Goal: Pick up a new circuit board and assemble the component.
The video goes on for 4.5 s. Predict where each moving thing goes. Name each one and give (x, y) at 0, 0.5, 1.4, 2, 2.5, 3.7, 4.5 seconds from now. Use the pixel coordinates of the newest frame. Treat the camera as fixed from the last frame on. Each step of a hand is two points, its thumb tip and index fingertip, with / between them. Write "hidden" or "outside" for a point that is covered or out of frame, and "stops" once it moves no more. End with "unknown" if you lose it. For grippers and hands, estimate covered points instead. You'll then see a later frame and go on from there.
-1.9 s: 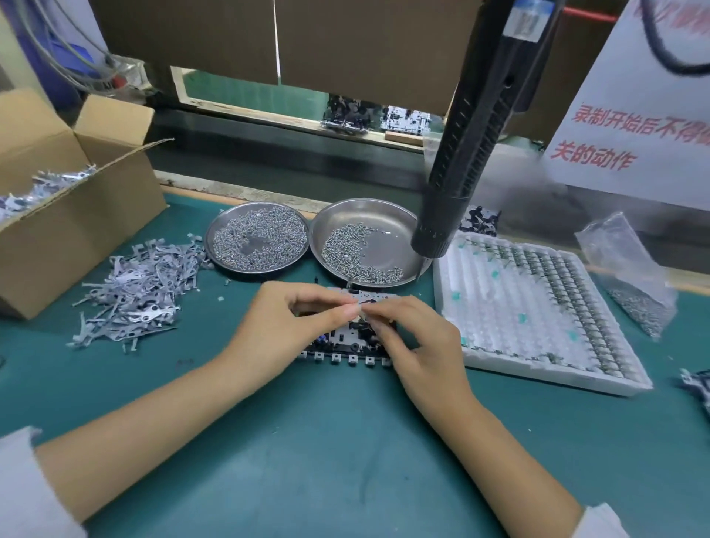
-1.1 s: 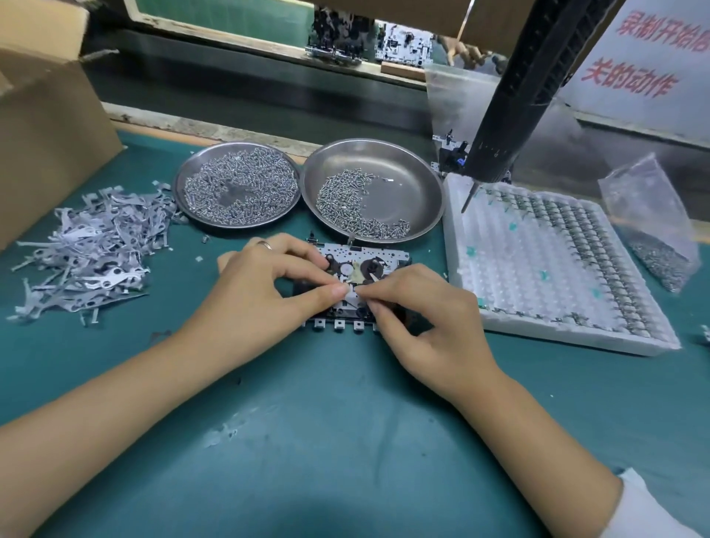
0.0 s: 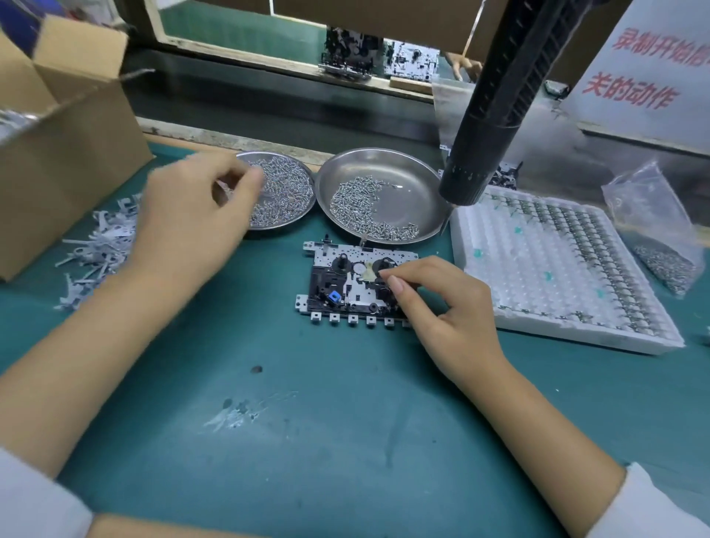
left hand: (262, 170)/(262, 184) (247, 233)/(227, 233) (219, 231)/(218, 234) (268, 174)/(264, 183) (334, 210)/(338, 216) (350, 231)/(345, 214) (366, 236)/(356, 214)
right hand: (394, 278)/(380, 279) (390, 281)/(377, 283) (386, 286)/(372, 284) (387, 279)/(374, 274) (386, 213)/(376, 194) (379, 223)/(375, 212) (370, 235)/(373, 216)

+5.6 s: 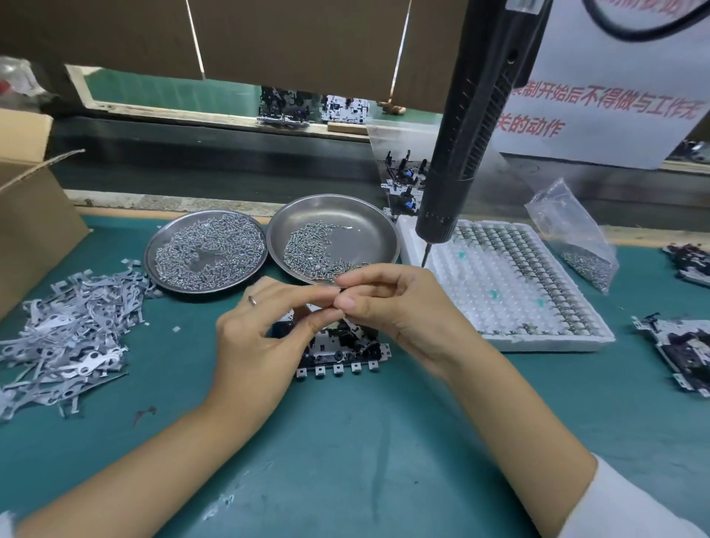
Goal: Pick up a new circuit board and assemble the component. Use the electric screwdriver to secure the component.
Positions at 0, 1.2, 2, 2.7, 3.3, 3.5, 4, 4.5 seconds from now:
black and silver mechanism board: (336, 345) (336, 345) (336, 345) (336, 345) (336, 345) (336, 345) (323, 335) (330, 333)
black electric screwdriver: (477, 100) (477, 100) (477, 100) (477, 100) (477, 100) (477, 100) (477, 100) (433, 121)
small green and silver component: hidden (472, 296) (347, 301) (332, 317) (323, 355) (320, 354) (323, 351) (333, 352)
left hand: (343, 306)/(338, 284) (325, 292)/(329, 282) (345, 308)/(349, 290) (341, 320)/(335, 283) (295, 293)/(311, 288) (317, 327)/(327, 310) (330, 362)/(339, 321) (332, 359)/(340, 333)
right hand: (338, 305)/(335, 284) (464, 292)/(462, 289) (353, 309)/(346, 289) (340, 325)/(335, 310) (327, 356)/(321, 351) (330, 358)/(318, 351) (332, 358)/(320, 344) (408, 142)/(498, 85)

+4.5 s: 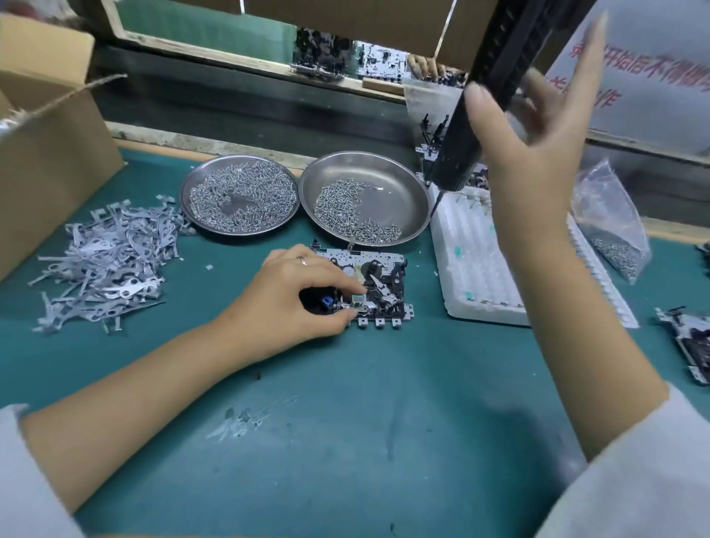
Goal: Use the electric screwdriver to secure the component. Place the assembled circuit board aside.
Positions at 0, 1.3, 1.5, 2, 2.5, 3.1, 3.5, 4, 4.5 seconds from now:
black and silver mechanism board: (357, 287) (350, 289) (349, 290) (350, 288) (357, 288) (355, 288) (352, 288) (348, 288) (485, 407)
black electric screwdriver: (499, 72) (473, 119) (472, 121) (479, 123) (488, 129) (529, 38) stops
left hand: (358, 312)/(368, 287) (355, 313)/(362, 291) (355, 314)/(360, 293) (354, 314)/(361, 291) (354, 313)/(366, 288) (357, 309)/(363, 288) (357, 312)/(349, 291) (286, 219)/(282, 222) (278, 224)/(283, 217)
right hand: (468, 94)/(573, 39) (395, 143)/(419, 148) (392, 143)/(416, 147) (395, 142)/(423, 139) (408, 147)/(433, 148) (391, 250)/(386, 233) (388, 257)/(372, 249) (308, 323)/(309, 288) (466, 466)/(459, 450)

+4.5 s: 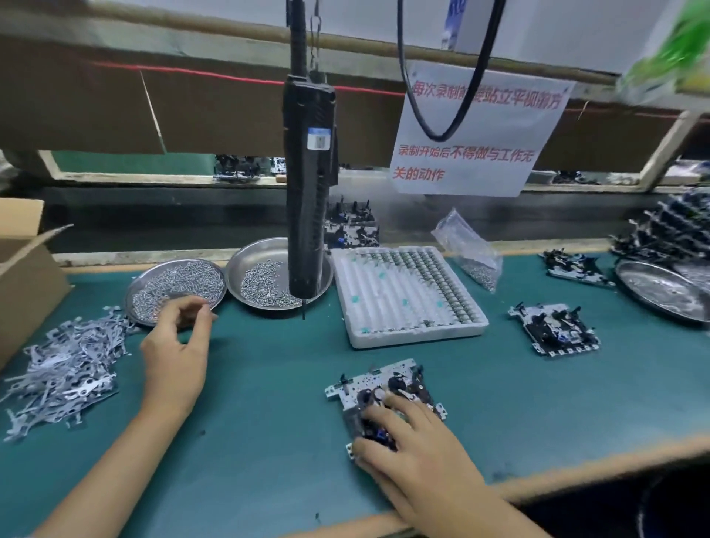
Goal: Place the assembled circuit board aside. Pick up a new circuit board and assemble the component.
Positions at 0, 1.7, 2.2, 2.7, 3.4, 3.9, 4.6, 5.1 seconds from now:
black and silver mechanism board: (385, 410) (541, 340) (541, 340) (541, 340) hidden hidden hidden hidden
black and silver mechanism board: (353, 234) (361, 231) (324, 263) (266, 312) (274, 353) (274, 355) (270, 351) (276, 350)
flat metal bracket: hidden hidden hidden hidden hidden (96, 395) (191, 344) (285, 347)
left hand: (207, 309)/(210, 303) (346, 240)/(354, 232) (308, 218)/(324, 203) (204, 361)/(243, 326) (103, 394)/(87, 404) (76, 405)/(74, 408) (194, 352)/(197, 340) (274, 350)/(278, 344)
right hand: (372, 457)/(367, 448) (333, 311)/(321, 281) (339, 309)/(327, 286) (314, 330)/(309, 307) (280, 380)/(275, 359) (279, 381)/(278, 359) (282, 362)/(275, 338) (298, 343)/(288, 336)

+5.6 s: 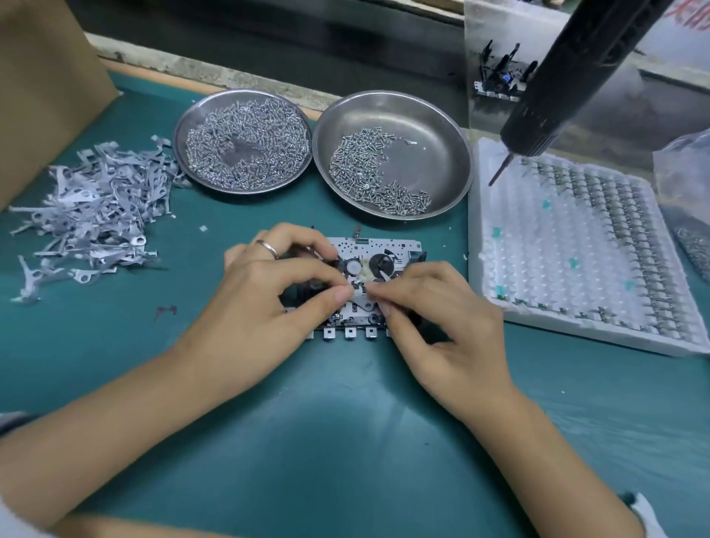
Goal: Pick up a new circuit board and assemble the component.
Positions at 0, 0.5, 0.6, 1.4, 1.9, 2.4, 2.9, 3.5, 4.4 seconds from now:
flat metal bracket: (361, 293) (358, 303) (358, 304) (361, 311) (359, 313) (358, 314) (367, 319) stops
left hand: (354, 291)/(359, 291) (362, 301)/(364, 304) (363, 304)/(367, 307) (372, 311)/(361, 309) (365, 308)/(362, 308) (365, 310)/(351, 311) (379, 321)/(364, 303) (266, 162)/(266, 152) (253, 157)/(258, 152)
right hand: (385, 296)/(371, 282) (374, 311)/(364, 294) (374, 312)/(366, 297) (373, 311)/(372, 304) (378, 304)/(378, 308) (378, 304)/(378, 308) (401, 285)/(391, 292) (402, 281)/(393, 290) (385, 184)/(388, 170)

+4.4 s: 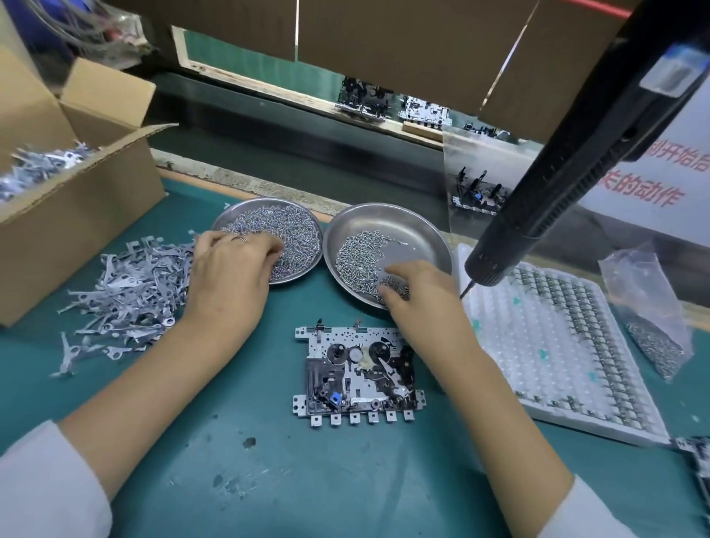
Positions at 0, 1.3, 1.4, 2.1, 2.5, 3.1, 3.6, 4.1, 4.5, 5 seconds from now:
small silver screw: hidden hidden (383, 275) (414, 309) (410, 316) (408, 316) (414, 320) (408, 325) stops
left hand: (274, 252)/(277, 247) (275, 251)/(280, 251) (274, 251)/(281, 251) (271, 254)/(278, 253) (284, 259)/(288, 252) (287, 230)/(281, 245) (398, 321)/(408, 307) (400, 325)/(417, 317) (402, 328)/(415, 323) (408, 331)/(422, 317)
right hand: (382, 279)/(384, 266) (386, 274)/(383, 282) (387, 271)/(381, 273) (416, 314)/(415, 310) (410, 321)/(411, 320) (404, 324)/(404, 320) (425, 326)/(404, 315) (417, 332)/(395, 318) (411, 326)/(402, 322) (414, 328)/(404, 323)

